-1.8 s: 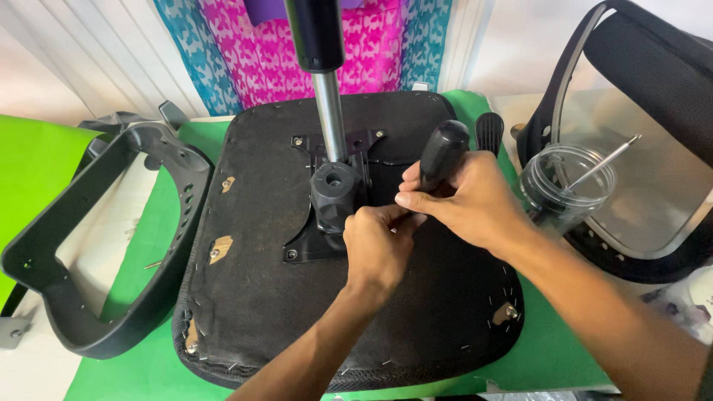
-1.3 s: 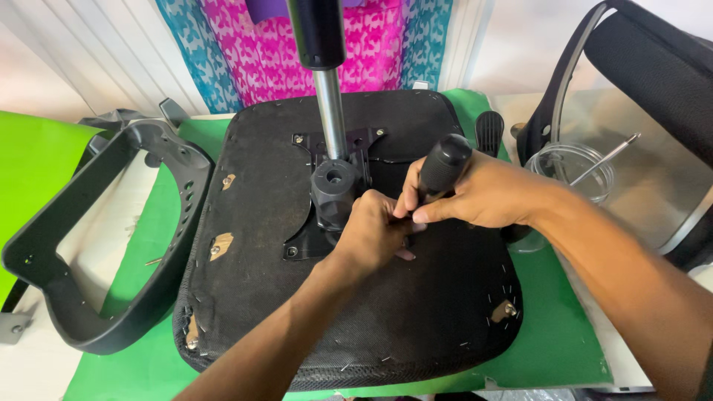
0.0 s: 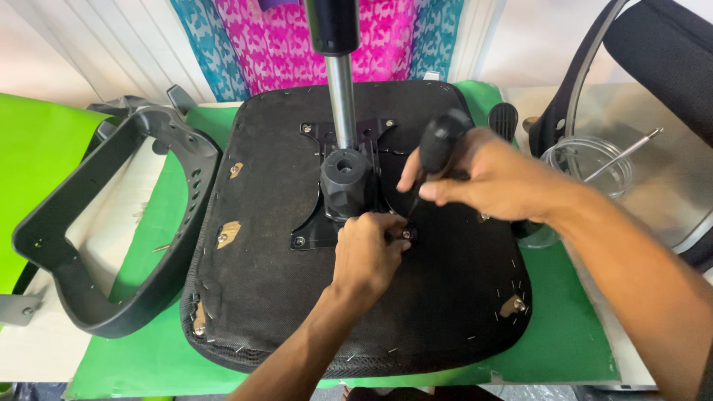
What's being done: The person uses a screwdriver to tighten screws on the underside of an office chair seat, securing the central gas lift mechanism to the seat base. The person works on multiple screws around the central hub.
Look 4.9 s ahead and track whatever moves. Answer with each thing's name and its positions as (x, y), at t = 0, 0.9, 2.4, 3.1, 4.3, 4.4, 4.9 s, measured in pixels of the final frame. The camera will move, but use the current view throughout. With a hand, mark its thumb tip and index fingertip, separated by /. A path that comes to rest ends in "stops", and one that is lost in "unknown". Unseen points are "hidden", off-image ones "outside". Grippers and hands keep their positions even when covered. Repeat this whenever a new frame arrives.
black-handled screwdriver: (431, 159) (452, 153) (433, 234) (431, 234) (422, 227) (421, 228) (428, 237)
silver bolt: (405, 234) hidden hidden hidden (392, 234) (386, 237) (350, 236)
left hand: (405, 241)/(404, 221) (398, 241)/(402, 233) (409, 239)/(392, 230) (405, 229)/(389, 234) (395, 243)/(393, 232) (392, 245)/(387, 238) (364, 246)/(361, 224)
right hand: (425, 198)/(411, 189) (430, 177)/(430, 168) (446, 246)/(424, 230) (408, 247)/(409, 235) (409, 244)/(438, 207) (411, 249)/(445, 212) (416, 248)/(416, 241)

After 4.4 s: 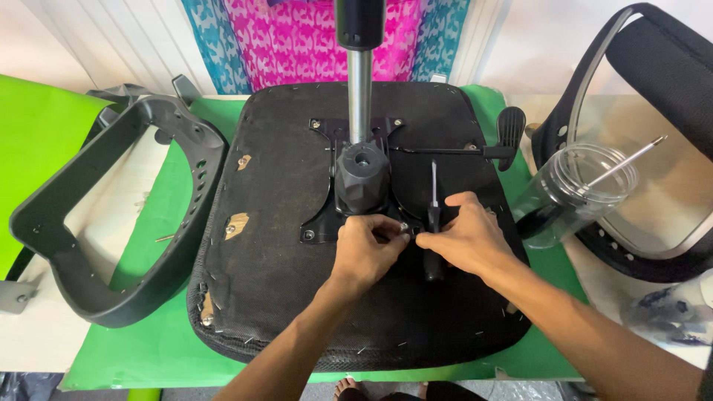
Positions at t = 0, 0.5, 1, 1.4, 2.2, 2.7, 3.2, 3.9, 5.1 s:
black-handled screwdriver: (433, 223) (441, 230) (395, 208) (338, 205) (275, 227) (264, 229) (270, 224) (280, 219) (267, 223)
silver bolt: (403, 227) (370, 225) (314, 206) (265, 200) (194, 201) (197, 224) (211, 229) (163, 235) (163, 235)
left hand: (405, 238)/(400, 231) (379, 237)/(375, 216) (331, 207)/(328, 195) (283, 203)/(281, 188) (218, 210)/(215, 200) (223, 237)/(215, 224) (220, 228)/(209, 218) (269, 183)/(278, 182) (229, 194)/(231, 195)
right hand: (423, 242)/(457, 208) (429, 240)/(429, 234) (369, 211)/(373, 211) (310, 219)/(316, 205) (244, 230)/(260, 217) (239, 242)/(260, 217) (246, 240)/(270, 214) (261, 230)/(271, 203) (285, 225)/(312, 169)

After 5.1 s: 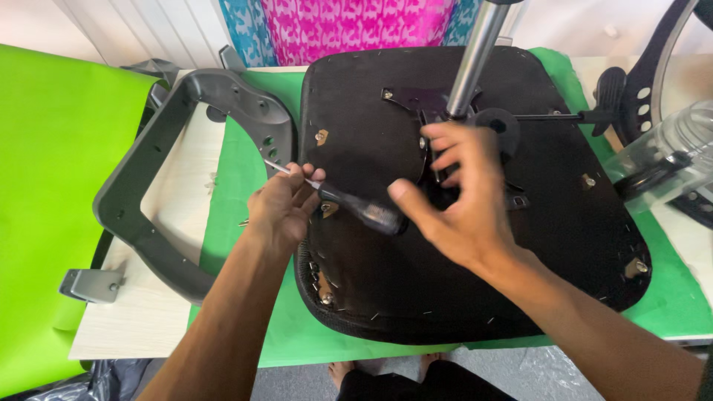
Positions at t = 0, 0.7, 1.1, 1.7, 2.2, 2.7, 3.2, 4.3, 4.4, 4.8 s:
black-handled screwdriver: (338, 197) (387, 136) (372, 141) (353, 127) (352, 129) (348, 124) (352, 131) (349, 132) (345, 126) (373, 127)
left hand: (297, 168)/(299, 169) (315, 159)/(322, 179) (298, 144)/(307, 153) (356, 170)/(350, 177) (357, 180)/(358, 182) (354, 184)/(347, 193) (353, 181)/(347, 193) (349, 181)/(333, 200) (348, 178)/(338, 196) (357, 191)/(360, 189)
right hand: (399, 194)/(431, 132) (398, 114)/(415, 88) (357, 114)/(376, 98) (323, 115)/(351, 84) (319, 125)/(344, 91) (313, 133)/(331, 109) (321, 163)/(336, 156) (307, 146)/(316, 114) (301, 134)/(322, 130) (321, 114)/(351, 135)

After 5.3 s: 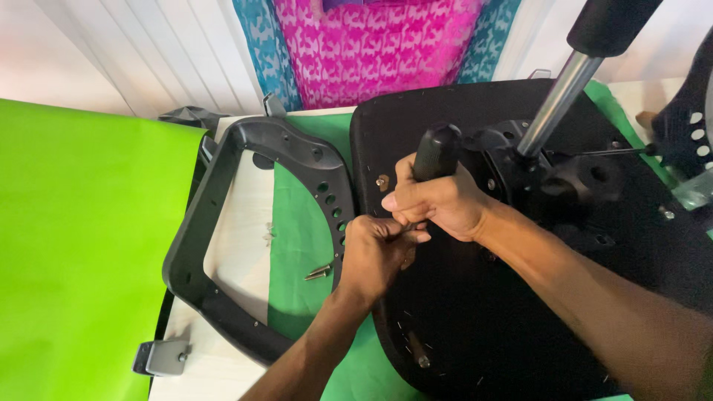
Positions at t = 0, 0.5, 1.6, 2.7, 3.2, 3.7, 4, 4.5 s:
black-handled screwdriver: (428, 174) (418, 177) (418, 180) (422, 177) (425, 174) (426, 180) (426, 185) (418, 186)
left hand: (423, 235)/(419, 247) (421, 231)/(410, 248) (424, 229)/(413, 242) (420, 222)/(413, 235) (424, 223)/(415, 237) (423, 229)/(418, 237) stops
right hand: (392, 200)/(424, 199) (388, 197)/(412, 190) (398, 211)/(408, 189) (408, 209)/(414, 186) (408, 204)/(433, 204) (409, 208)/(417, 188) (405, 216)/(423, 194) (409, 217)/(402, 188)

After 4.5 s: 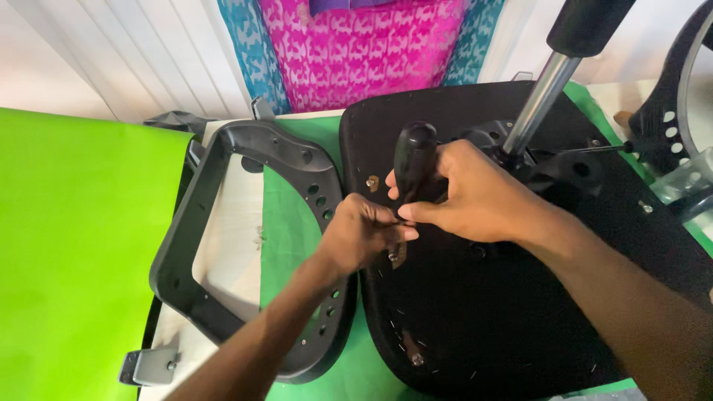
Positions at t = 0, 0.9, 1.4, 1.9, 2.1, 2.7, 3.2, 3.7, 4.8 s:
black-handled screwdriver: (410, 185) (425, 185) (429, 192) (423, 181) (428, 183) (422, 188) (429, 191) (429, 192) (424, 186)
left hand: (413, 234)/(411, 231) (416, 232)/(417, 227) (423, 235)/(408, 244) (425, 231)/(420, 237) (427, 230)/(423, 236) (418, 235)/(417, 234) stops
right hand: (401, 215)/(394, 187) (396, 223)/(401, 211) (413, 231)/(412, 206) (399, 218)/(410, 193) (405, 217)/(424, 190) (408, 225)/(405, 197) (405, 223)/(418, 199) (409, 232)/(399, 203) (408, 217)/(404, 189)

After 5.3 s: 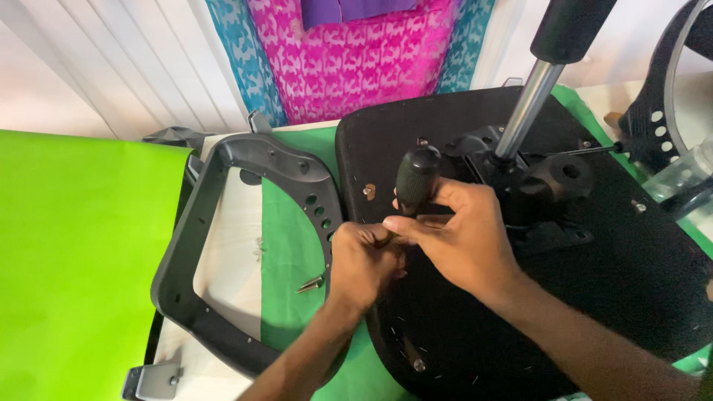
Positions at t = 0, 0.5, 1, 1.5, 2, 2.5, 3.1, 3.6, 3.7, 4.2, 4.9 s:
black-handled screwdriver: (412, 200) (403, 211) (428, 215) (422, 210) (411, 193) (415, 194) (409, 215) (409, 192) (402, 197) (411, 192) (417, 195)
left hand: (408, 235)/(410, 246) (407, 253)/(397, 246) (410, 245)/(415, 243) (415, 254)/(395, 255) (411, 239)/(413, 243) (418, 230)/(413, 248) (408, 254)/(401, 257) (413, 238)/(414, 247) (414, 240)/(415, 249) (417, 238)/(411, 246) (413, 246)/(406, 245)
right hand: (389, 222)/(396, 205) (399, 239)/(377, 216) (384, 237)/(388, 230) (392, 246)/(380, 226) (393, 218)/(385, 199) (391, 221)/(391, 191) (404, 253)/(384, 225) (392, 220)/(393, 195) (388, 227)/(389, 201) (403, 224)/(386, 197) (405, 234)/(389, 206)

